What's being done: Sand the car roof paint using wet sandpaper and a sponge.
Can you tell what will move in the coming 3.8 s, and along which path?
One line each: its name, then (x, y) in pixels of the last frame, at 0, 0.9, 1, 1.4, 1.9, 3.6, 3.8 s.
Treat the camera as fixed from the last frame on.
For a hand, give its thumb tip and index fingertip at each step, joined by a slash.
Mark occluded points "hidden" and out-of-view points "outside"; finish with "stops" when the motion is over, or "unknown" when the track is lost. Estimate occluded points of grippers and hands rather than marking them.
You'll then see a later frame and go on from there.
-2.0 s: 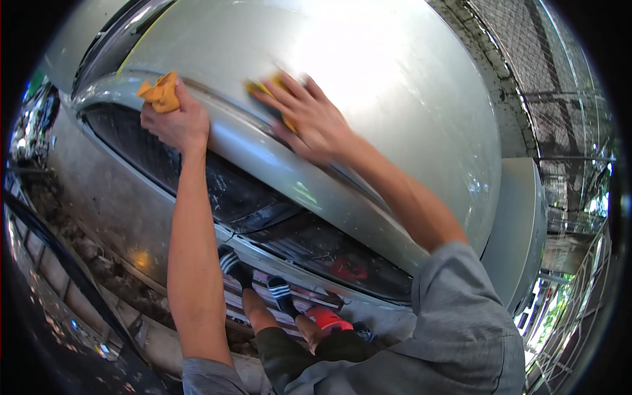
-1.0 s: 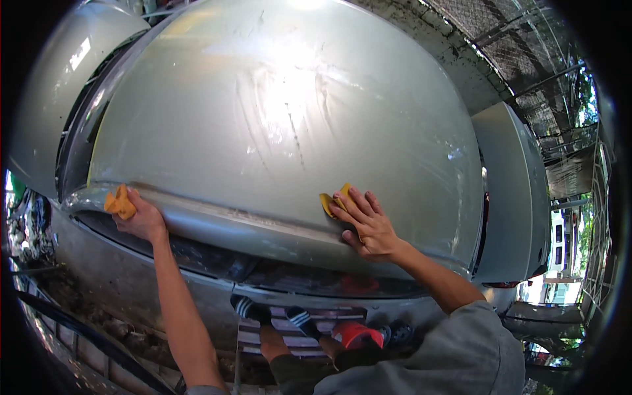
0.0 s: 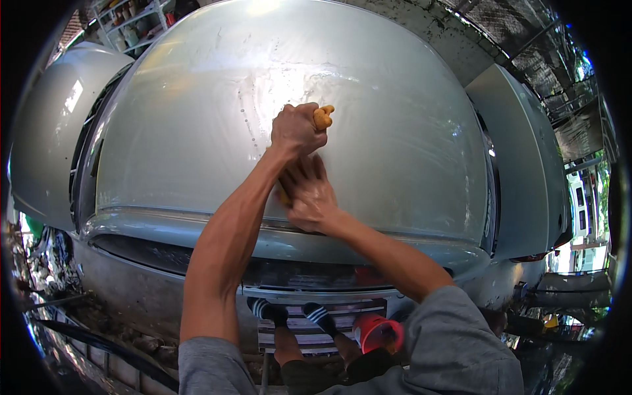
orange sponge cloth: (322, 118) (141, 180) (131, 193) (139, 195) (138, 189) (125, 201) (122, 198)
yellow sandpaper on black sanding block: (287, 190) (232, 77) (219, 86) (182, 83) (175, 97) (210, 176) (219, 145)
left hand: (320, 129)/(315, 122) (151, 177)/(138, 179) (141, 194)/(129, 192) (146, 194)/(132, 186) (149, 189)/(133, 180) (134, 190)/(131, 188) (131, 191)/(129, 191)
right hand: (283, 182)/(284, 150) (238, 98)/(230, 83) (236, 99)/(225, 87) (188, 91)/(181, 77) (191, 111)/(184, 94) (222, 193)/(208, 175) (234, 163)/(218, 145)

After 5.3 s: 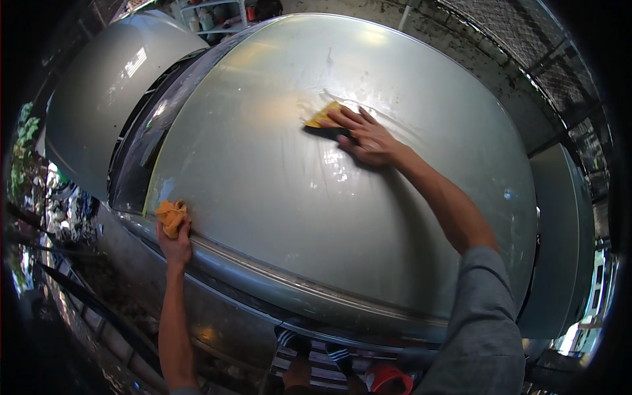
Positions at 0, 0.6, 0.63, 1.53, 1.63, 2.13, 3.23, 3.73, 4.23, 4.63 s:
orange sponge cloth: (172, 217) (183, 216) (184, 216) (193, 218) (196, 213) (187, 216) (184, 217) (176, 224) (181, 218) (185, 217)
yellow sandpaper on black sanding block: (327, 121) (309, 116) (296, 110) (200, 128) (207, 95) (195, 124) (226, 92) (313, 124) (263, 164) (195, 136)
left hand: (188, 213)/(177, 203) (193, 227)/(180, 202) (195, 224)/(182, 199) (203, 224)/(191, 197) (205, 222)/(192, 194) (197, 220)/(187, 198) (194, 222)/(184, 201) (187, 226)/(176, 206) (191, 226)/(177, 205) (196, 220)/(181, 200)
right hand: (354, 140)/(342, 123) (300, 125)/(288, 113) (291, 118)/(280, 106) (200, 131)/(202, 113) (201, 120)/(205, 101) (195, 131)/(198, 114) (223, 112)/(228, 93) (307, 137)/(301, 117) (262, 173)/(253, 151) (196, 138)/(197, 119)

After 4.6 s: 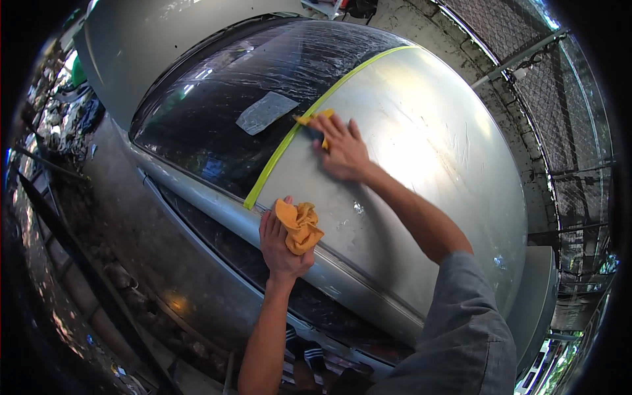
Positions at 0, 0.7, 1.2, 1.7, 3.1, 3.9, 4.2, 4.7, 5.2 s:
orange sponge cloth: (299, 226) (254, 207) (250, 207) (249, 206) (232, 208) (228, 196) (282, 202) (276, 201) (268, 201)
yellow sandpaper on black sanding block: (316, 126) (285, 174) (292, 193) (298, 146) (315, 190) (366, 253) (399, 279) (419, 299) (413, 241)
left hand: (316, 235)/(300, 204) (273, 203)/(232, 201) (266, 202)/(233, 199) (262, 204)/(234, 198) (249, 201)/(229, 197) (249, 190)/(227, 187) (291, 200)/(253, 199) (298, 202)/(255, 199) (294, 201)/(247, 202)
right hand: (321, 131)/(325, 108) (291, 180)/(290, 151) (297, 212)/(281, 189) (291, 178)/(288, 151) (323, 197)/(312, 172) (370, 268)/(355, 245) (400, 294)/(388, 275) (420, 307)/(411, 288) (418, 254)/(416, 229)

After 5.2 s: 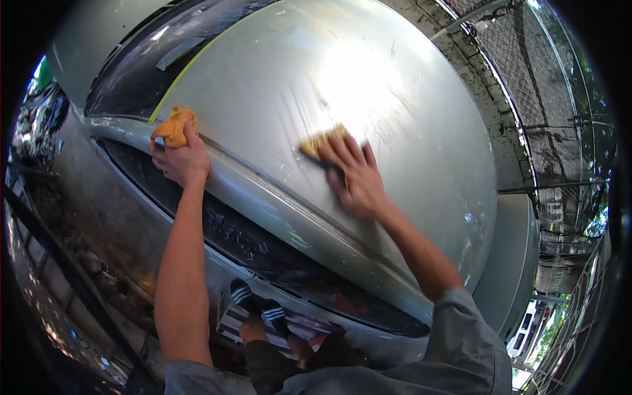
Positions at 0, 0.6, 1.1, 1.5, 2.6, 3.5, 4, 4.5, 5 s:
orange sponge cloth: (175, 127) (175, 136) (180, 132) (201, 128) (178, 142) (236, 166) (231, 155) (220, 162) (211, 167)
yellow sandpaper on black sanding block: (325, 149) (349, 126) (256, 158) (239, 89) (319, 181) (381, 242) (425, 284) (413, 272) (417, 262)
left hand: (195, 122)/(160, 134) (190, 125)/(154, 143) (190, 122)/(158, 138) (210, 125)/(178, 136) (195, 136)/(159, 150) (257, 163)/(212, 169) (249, 155)/(194, 162) (245, 157)/(193, 168) (230, 162)/(185, 174)
right hand: (333, 164)/(326, 136) (357, 155)/(356, 129) (279, 187)/(261, 163) (249, 117)/(239, 96) (318, 190)/(312, 159) (378, 253)/(364, 238) (418, 288)/(409, 279) (410, 285)/(402, 272) (410, 273)/(411, 254)

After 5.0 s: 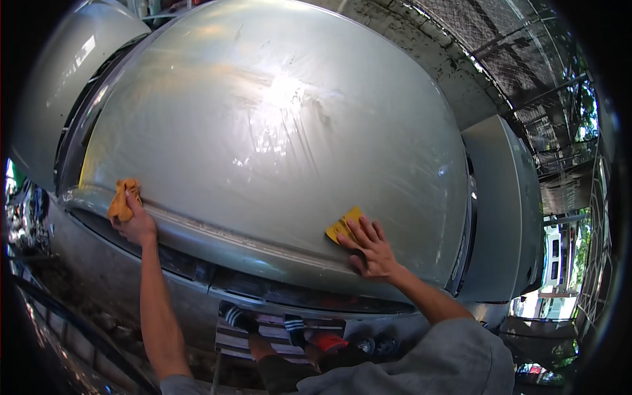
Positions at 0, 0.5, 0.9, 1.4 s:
orange sponge cloth: (123, 199) (121, 196) (112, 194) (104, 196)
yellow sandpaper on black sanding block: (347, 228) (352, 203) (372, 144) (312, 110)
left hand: (130, 191)/(112, 212) (131, 186)/(112, 203) (115, 189)/(96, 206) (108, 189)/(96, 190)
right hand: (343, 243)/(333, 220) (353, 219)/(348, 194) (360, 154)/(349, 134) (307, 125)/(296, 110)

